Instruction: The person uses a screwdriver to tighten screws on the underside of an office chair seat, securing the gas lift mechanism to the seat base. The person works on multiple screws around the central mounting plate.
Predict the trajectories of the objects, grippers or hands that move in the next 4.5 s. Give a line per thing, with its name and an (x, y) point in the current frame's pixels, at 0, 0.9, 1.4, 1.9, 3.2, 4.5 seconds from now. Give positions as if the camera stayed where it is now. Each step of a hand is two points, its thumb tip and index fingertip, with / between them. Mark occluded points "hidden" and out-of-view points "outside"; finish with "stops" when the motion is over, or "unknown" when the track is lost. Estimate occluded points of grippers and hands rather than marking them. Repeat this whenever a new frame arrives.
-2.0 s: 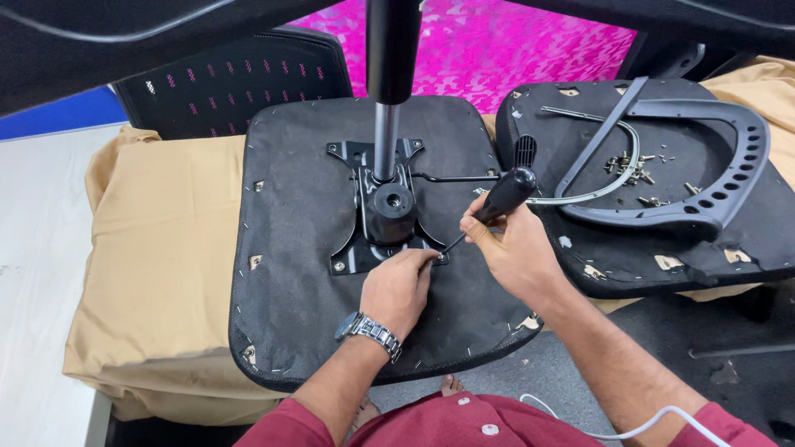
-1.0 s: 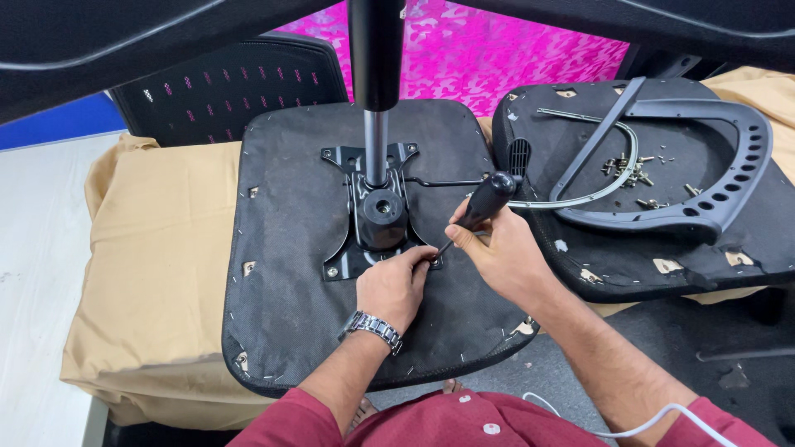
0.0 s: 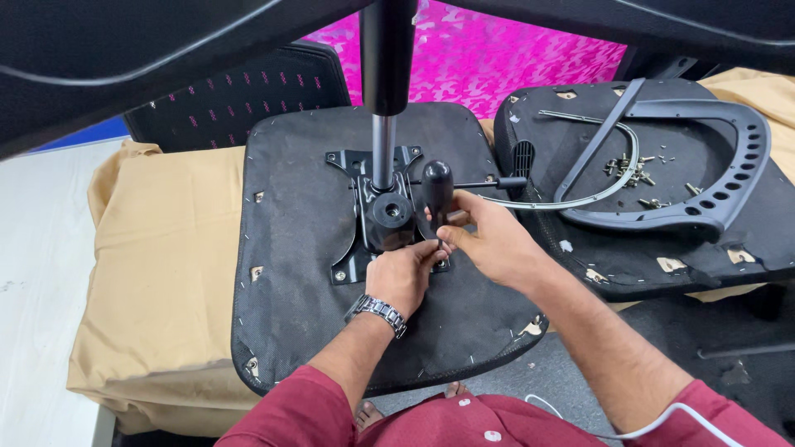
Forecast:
black-handled screwdriver: (437, 202) (473, 205) (471, 216) (464, 209) (470, 209) (468, 215)
right hand: (442, 231)/(432, 208) (447, 230)/(449, 206) (443, 237)/(441, 217) (449, 236)/(447, 220) (446, 238)/(466, 223) (439, 241)/(444, 225)

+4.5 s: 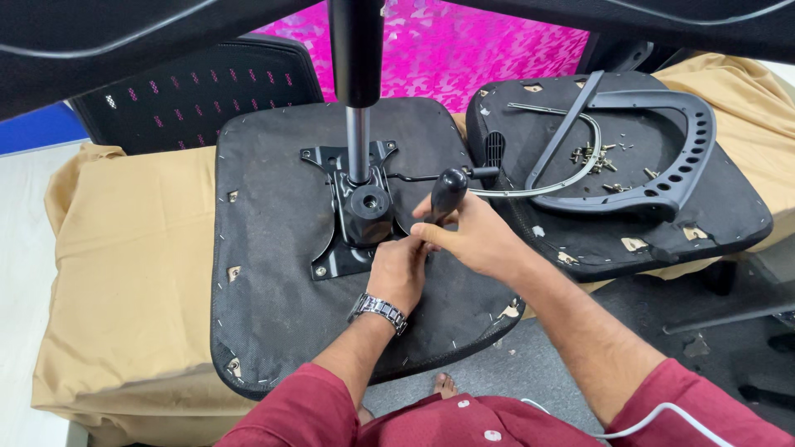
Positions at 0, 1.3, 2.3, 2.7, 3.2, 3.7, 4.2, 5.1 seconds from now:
black-handled screwdriver: (442, 206) (433, 194) (480, 202) (535, 173) (569, 200) (551, 188) (540, 188) (537, 194)
left hand: (431, 239)/(433, 244) (428, 241)/(428, 242) (433, 252)/(431, 239) (462, 240)/(460, 224) (520, 224)/(515, 221) (514, 224)/(511, 223) (515, 215)/(513, 209) (485, 219)/(482, 210)
right hand: (416, 232)/(420, 217) (426, 225)/(423, 204) (432, 210)/(437, 228) (509, 158)/(496, 183) (547, 197)/(542, 197) (547, 205)/(548, 199) (530, 201)/(538, 205) (528, 208)/(513, 206)

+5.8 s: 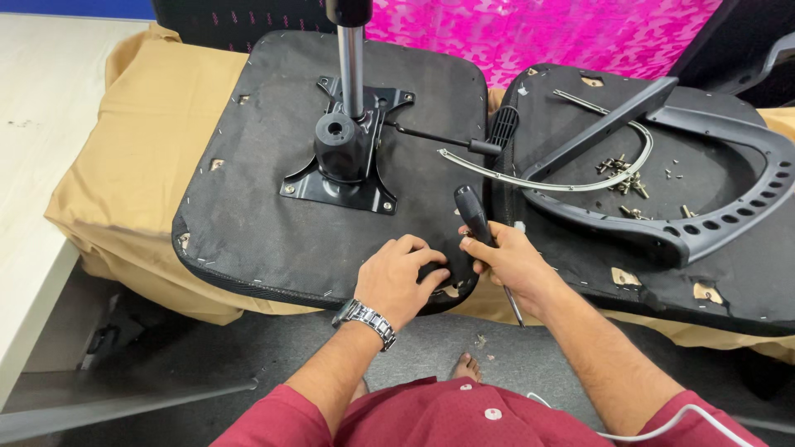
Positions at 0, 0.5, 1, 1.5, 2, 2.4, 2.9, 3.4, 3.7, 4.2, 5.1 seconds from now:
black-handled screwdriver: (483, 236) (483, 234) (465, 242) (472, 248) (489, 214) (510, 182) (515, 184) (513, 185) (511, 182) (482, 192) (483, 187)
left hand: (444, 272)/(440, 264) (434, 257)/(437, 253) (452, 248)/(446, 235) (451, 244)/(450, 240) (457, 248)/(452, 238) (464, 256)/(457, 246) (462, 255)/(456, 244) (461, 255)/(454, 242) (460, 254)/(454, 241) (474, 255)/(461, 241) (461, 250)/(454, 240)
right hand: (465, 244)/(460, 237) (463, 242)/(465, 244) (450, 253)/(451, 252) (454, 256)/(450, 251) (482, 212)/(472, 208) (508, 183)/(504, 168) (510, 189)/(504, 171) (507, 190)/(502, 170) (501, 192)/(499, 173) (471, 219)/(470, 200) (467, 220)/(461, 196)

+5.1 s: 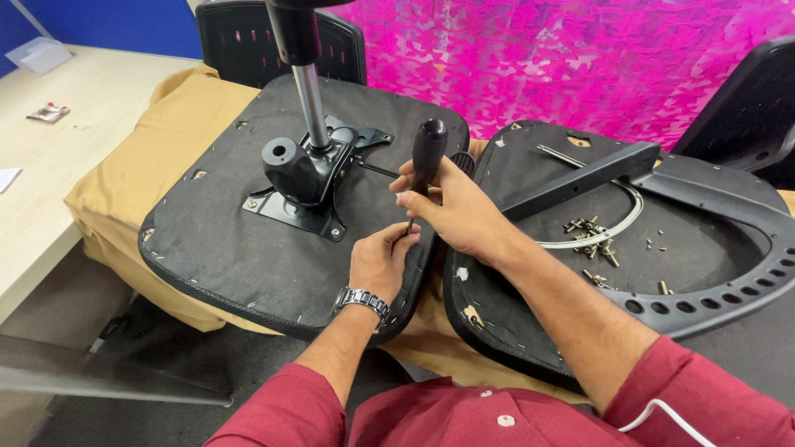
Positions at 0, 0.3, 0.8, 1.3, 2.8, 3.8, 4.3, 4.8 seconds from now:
black-handled screwdriver: (424, 166) (417, 173) (416, 170) (431, 176) (422, 179) (420, 177) (422, 178) (434, 182)
right hand: (401, 196)/(403, 174) (398, 203)/(406, 183) (397, 205)/(394, 188) (401, 199)/(407, 195) (400, 208)/(393, 195) (400, 207)/(394, 189) (402, 210)/(410, 194) (406, 207)/(397, 187)

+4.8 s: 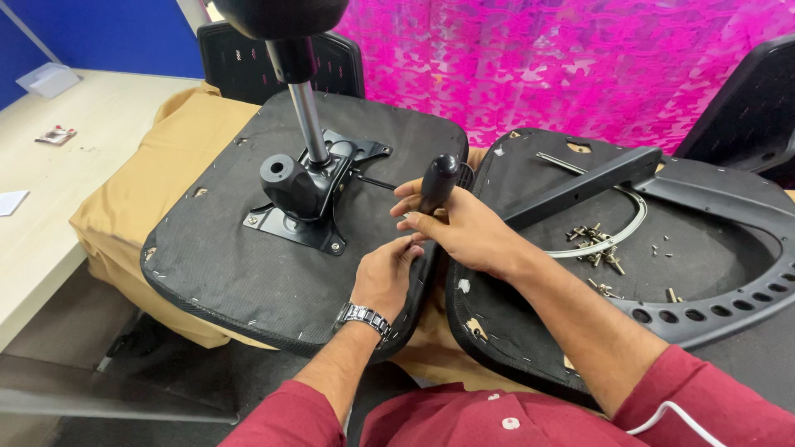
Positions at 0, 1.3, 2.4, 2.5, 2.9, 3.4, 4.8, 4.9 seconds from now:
black-handled screwdriver: (434, 195) (427, 192) (423, 192) (418, 198) (405, 205) (437, 186) (430, 192) (431, 195)
right hand: (407, 221)/(397, 200) (403, 224)/(401, 202) (408, 224)/(396, 210) (400, 227)/(399, 210) (394, 235)/(399, 217) (409, 222)/(406, 208) (405, 226)/(400, 209) (405, 223)/(410, 215)

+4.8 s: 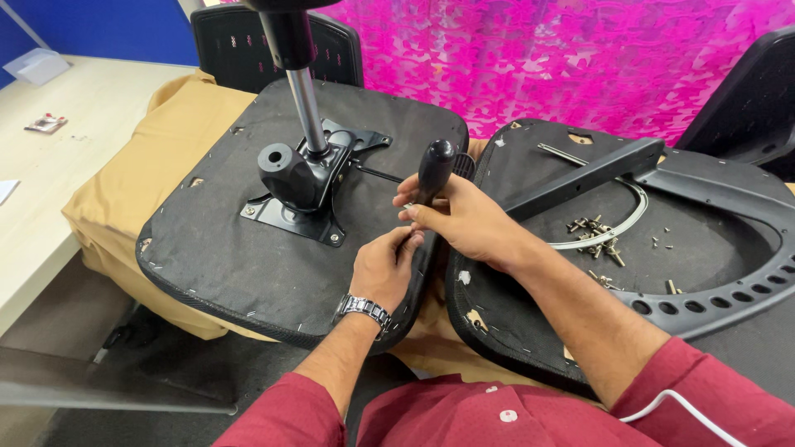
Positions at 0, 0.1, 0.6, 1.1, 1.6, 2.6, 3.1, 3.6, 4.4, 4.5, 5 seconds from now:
right hand: (405, 216)/(400, 199) (405, 213)/(409, 205) (407, 213)/(404, 192) (403, 219)/(402, 201) (399, 211)/(407, 207) (403, 219)/(410, 208) (408, 216)/(404, 200) (411, 206)/(422, 194) (406, 213)/(403, 192) (401, 218)/(401, 198) (401, 214)/(408, 207)

